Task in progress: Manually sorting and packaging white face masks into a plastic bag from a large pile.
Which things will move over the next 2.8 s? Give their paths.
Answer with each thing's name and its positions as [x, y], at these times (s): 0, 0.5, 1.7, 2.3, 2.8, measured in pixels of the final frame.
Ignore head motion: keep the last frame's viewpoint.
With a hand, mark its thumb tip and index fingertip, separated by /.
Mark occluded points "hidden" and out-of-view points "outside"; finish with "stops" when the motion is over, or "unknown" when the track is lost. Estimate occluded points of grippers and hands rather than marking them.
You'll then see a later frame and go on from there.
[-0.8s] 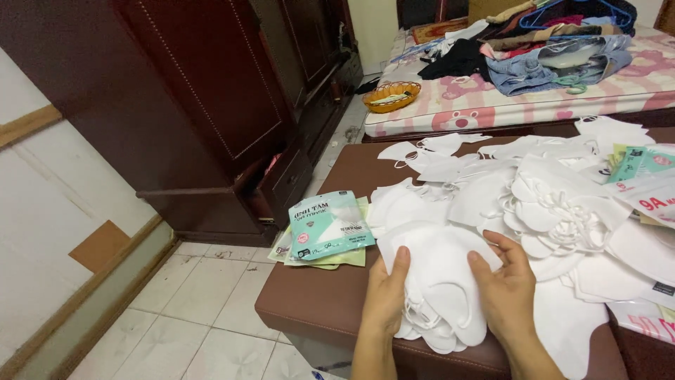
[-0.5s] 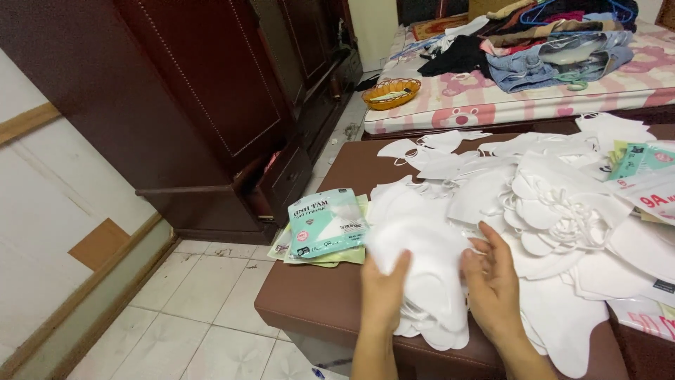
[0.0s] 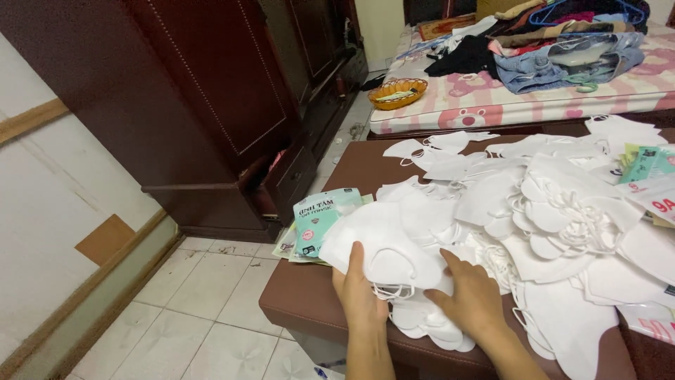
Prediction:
stack of white face masks: [378, 246] [367, 245] [370, 250] [378, 256] [440, 266]
white face mask: hidden [455, 250] [373, 253] [381, 257] hidden
left hand: [358, 244]/[350, 233] [344, 246]/[332, 236] [354, 245]/[348, 236] [365, 244]/[358, 232] [410, 244]/[418, 236]
right hand: [427, 292]/[443, 253] [485, 258]/[485, 245] [447, 285]/[457, 258] [468, 267]/[468, 262] [492, 252]/[499, 246]

